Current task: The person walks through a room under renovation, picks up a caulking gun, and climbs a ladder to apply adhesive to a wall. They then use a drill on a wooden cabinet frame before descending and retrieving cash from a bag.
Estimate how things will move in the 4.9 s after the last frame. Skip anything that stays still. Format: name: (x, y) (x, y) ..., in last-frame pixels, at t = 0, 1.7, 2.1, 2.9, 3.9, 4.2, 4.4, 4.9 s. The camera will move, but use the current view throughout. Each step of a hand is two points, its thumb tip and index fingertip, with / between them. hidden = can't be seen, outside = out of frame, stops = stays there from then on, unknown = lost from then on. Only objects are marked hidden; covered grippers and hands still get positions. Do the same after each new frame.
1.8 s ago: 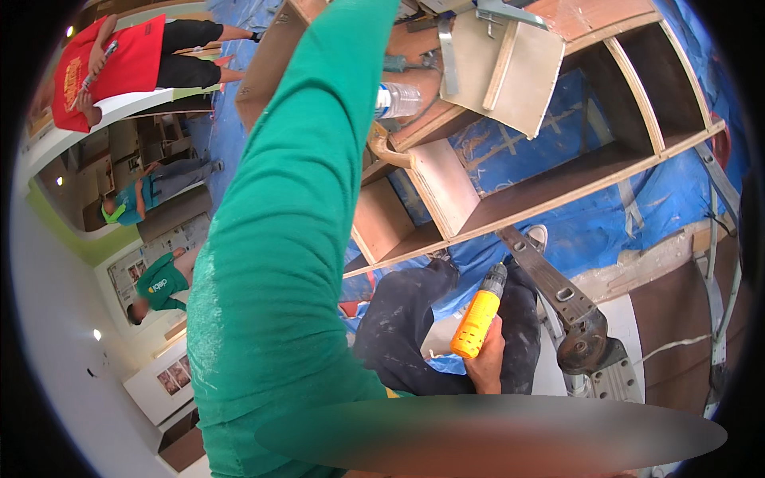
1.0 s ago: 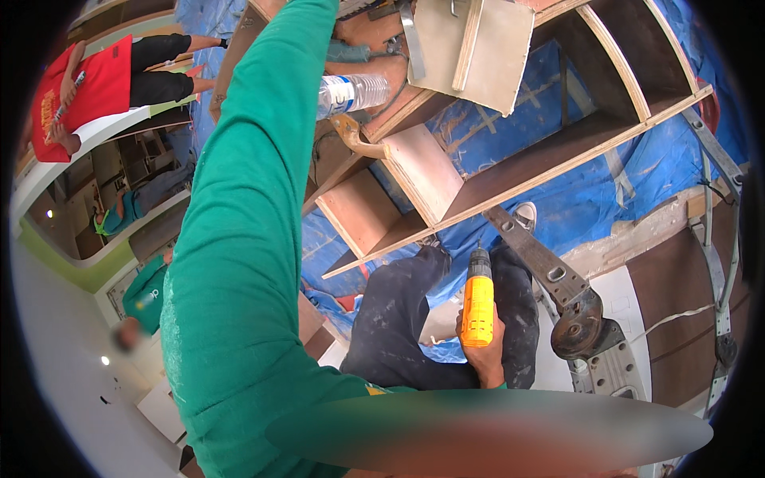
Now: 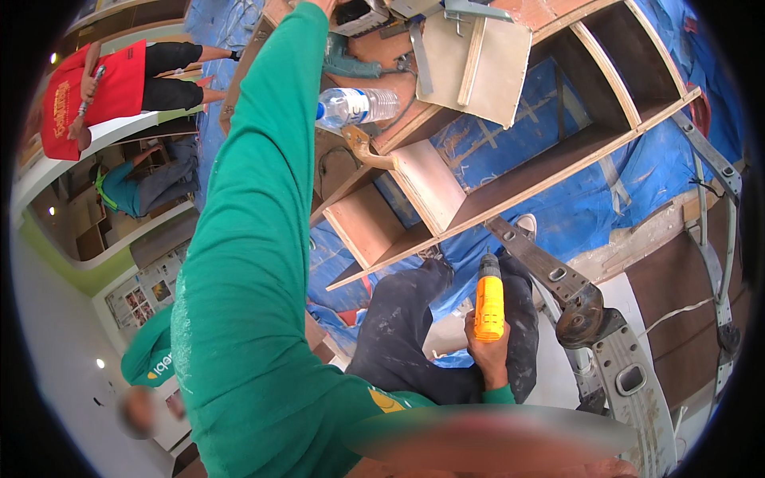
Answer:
orange cordless drill: (489, 305) (422, 473) outside outside hidden hidden hidden hidden
left hand: outside (403, 437)/(420, 431) outside outside unknown
right hand: (466, 323)/(477, 309) (402, 453)/(420, 461) outside outside unknown

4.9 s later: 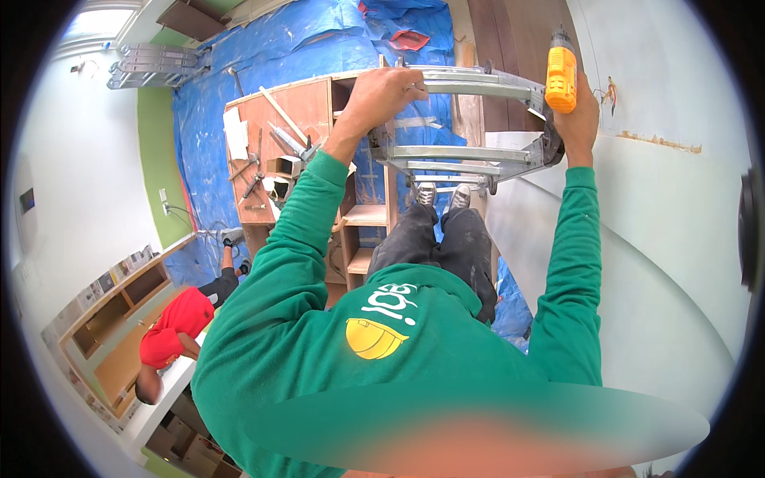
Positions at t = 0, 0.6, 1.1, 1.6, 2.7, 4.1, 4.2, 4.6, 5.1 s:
orange cordless drill: (561, 76) (560, 77) (528, 54) (527, 39) (460, 337) (516, 369) (521, 371) (540, 359) (616, 335)
left hand: (423, 93)/(418, 88) (418, 95)/(409, 87) (405, 79)/(397, 74) (403, 78)/(397, 74) (495, 238)/(489, 240) (531, 340)/(530, 336) (533, 349)/(529, 346) (556, 346)/(553, 342) (625, 313)/(622, 309)
right hand: (552, 89)/(567, 78) (551, 84)/(564, 77) (542, 66)/(551, 58) (538, 57)/(550, 50) (452, 333)/(458, 332) (510, 366)/(513, 369) (515, 368)/(518, 371) (533, 357)/(536, 359) (610, 339)/(615, 338)

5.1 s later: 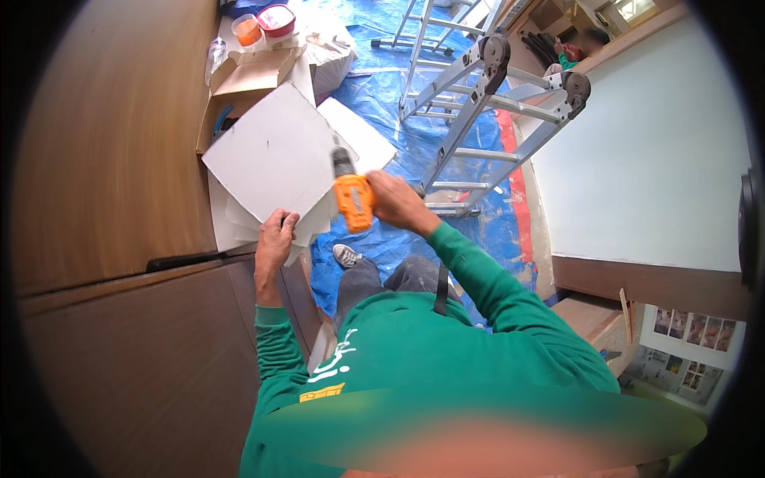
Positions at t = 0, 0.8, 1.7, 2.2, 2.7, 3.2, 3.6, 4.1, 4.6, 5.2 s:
orange cordless drill: (353, 197) (267, 148) (267, 141) stops
brown cabinet door with white inner face: (143, 358) (143, 358) (143, 358) (143, 358) (204, 356) (260, 410) outside outside stops
blue denim jeans: hidden hidden hidden hidden hidden hidden (194, 430) (194, 430) (194, 430) (178, 401)
left hand: (295, 214)/(295, 223) (270, 192)/(268, 188) (223, 205)/(220, 196) (256, 232)/(247, 225) (439, 349)/(440, 346) (409, 355)/(403, 353) (394, 425)/(371, 415) (407, 324)/(403, 319) (149, 348)/(128, 398) (174, 398)/(167, 422)
right hand: (372, 200)/(369, 182) (285, 147)/(273, 126) (403, 195)/(398, 169) (364, 210)/(349, 197) (146, 331)/(114, 272) (345, 381)/(335, 359) (465, 457)/(448, 469) (349, 380)/(311, 368) (221, 313)/(187, 299) (252, 397)/(217, 403)

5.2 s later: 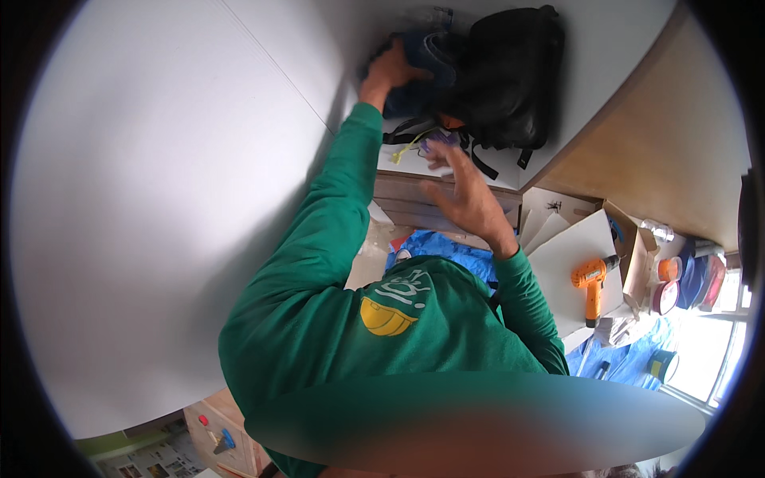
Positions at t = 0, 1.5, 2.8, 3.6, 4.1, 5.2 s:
blue denim jeans: (414, 69) (413, 76) (423, 102) (425, 107) (434, 108) (425, 112)
left hand: (423, 70)/(398, 43) (400, 7)/outside (425, 78)/(401, 62) (431, 87)/(434, 81) (431, 74)/(433, 69) (421, 91)/(394, 59)
right hand: (430, 187)/(438, 144) (423, 73)/(422, 79) (431, 94)/(451, 92) (462, 82)/(473, 81) (461, 84)/(469, 83) (445, 87)/(466, 79)

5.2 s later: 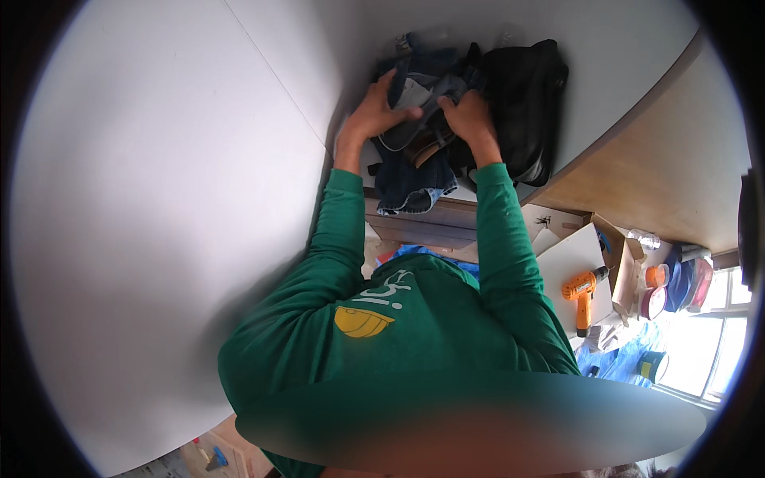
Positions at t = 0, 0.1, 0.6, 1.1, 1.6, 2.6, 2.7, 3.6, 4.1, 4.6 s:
purple banknotes: hidden hidden hidden hidden hidden hidden hidden (408, 88) (419, 86) (431, 96)
left hand: (417, 108)/(389, 74) (432, 122)/(404, 84) (402, 81)/(377, 62) (397, 79)/(371, 64) (399, 47)/(388, 22) (415, 51)/(424, 28) (418, 51)/(427, 27) (393, 61)/(394, 44) (417, 89)/(411, 75) (423, 97)/(420, 72)
right hand: (441, 104)/(461, 96) (436, 81)/(444, 75) (455, 99)/(474, 92) (437, 79)/(434, 70) (420, 95)/(414, 83) (407, 95)/(409, 94) (409, 91)/(410, 90) (413, 85)/(412, 80) (428, 85)/(427, 81) (437, 95)/(439, 90)

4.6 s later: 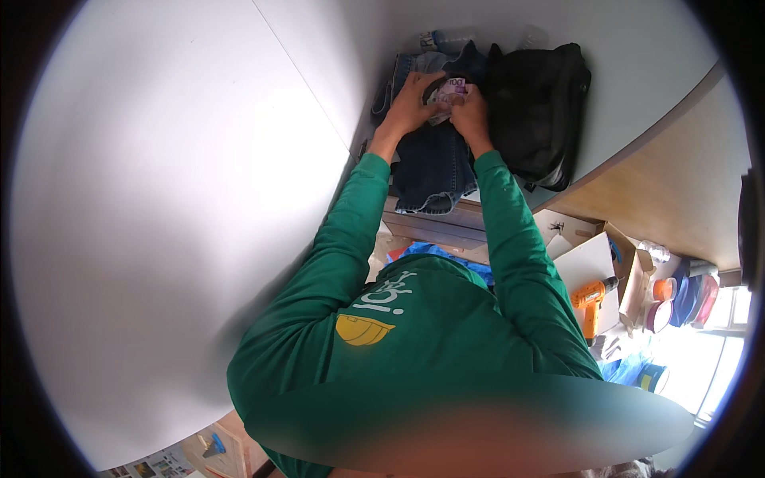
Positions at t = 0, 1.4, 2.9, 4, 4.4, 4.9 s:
blue denim jeans: (430, 137) (432, 99) (418, 92) hidden hidden hidden
purple banknotes: (448, 96) (476, 184) (464, 242) (376, 360) (355, 406) (355, 432)
left hand: (441, 96)/(439, 71) (438, 92)/(432, 87) (466, 92)/(474, 77) (370, 365)/(365, 359) (349, 412)/(349, 412) (348, 446)/(354, 443)
right hand: (454, 94)/(456, 90) (485, 178)/(478, 176) (472, 241)/(467, 241) (375, 364)/(378, 359) (354, 403)/(357, 395) (351, 431)/(346, 420)

